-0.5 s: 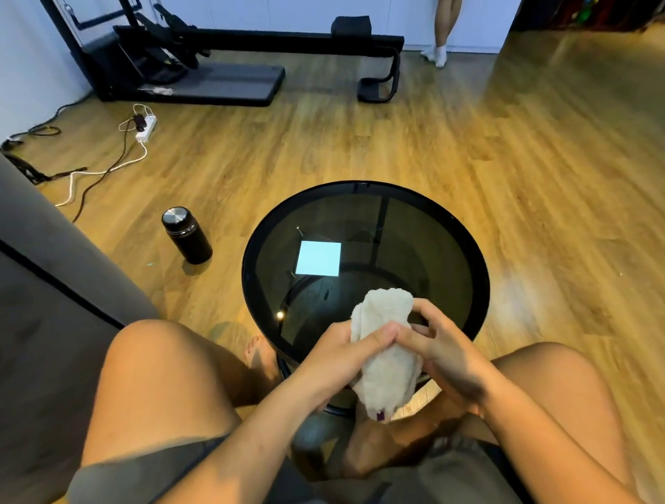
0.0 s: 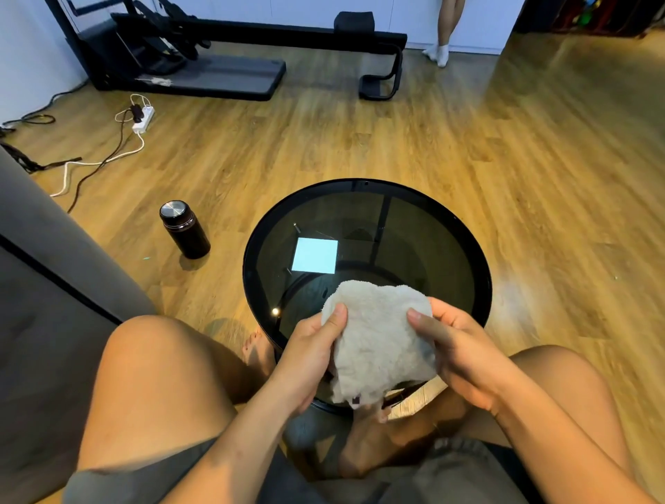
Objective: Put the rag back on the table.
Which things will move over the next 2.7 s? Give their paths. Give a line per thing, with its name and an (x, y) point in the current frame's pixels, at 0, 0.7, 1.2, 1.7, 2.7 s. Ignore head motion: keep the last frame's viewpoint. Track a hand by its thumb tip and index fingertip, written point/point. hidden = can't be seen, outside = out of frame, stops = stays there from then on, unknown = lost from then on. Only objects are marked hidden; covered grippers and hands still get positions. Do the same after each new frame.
light grey rag: (378, 341) (377, 337) (376, 330) (377, 249) (412, 313)
left hand: (345, 307)/(363, 310) (356, 316)/(357, 325) (359, 330)/(352, 287) (347, 265)/(343, 251) (394, 285)/(391, 286)
right hand: (406, 311)/(393, 305) (389, 313)/(391, 314) (411, 313)/(405, 283) (412, 265)/(410, 252) (432, 302)/(429, 302)

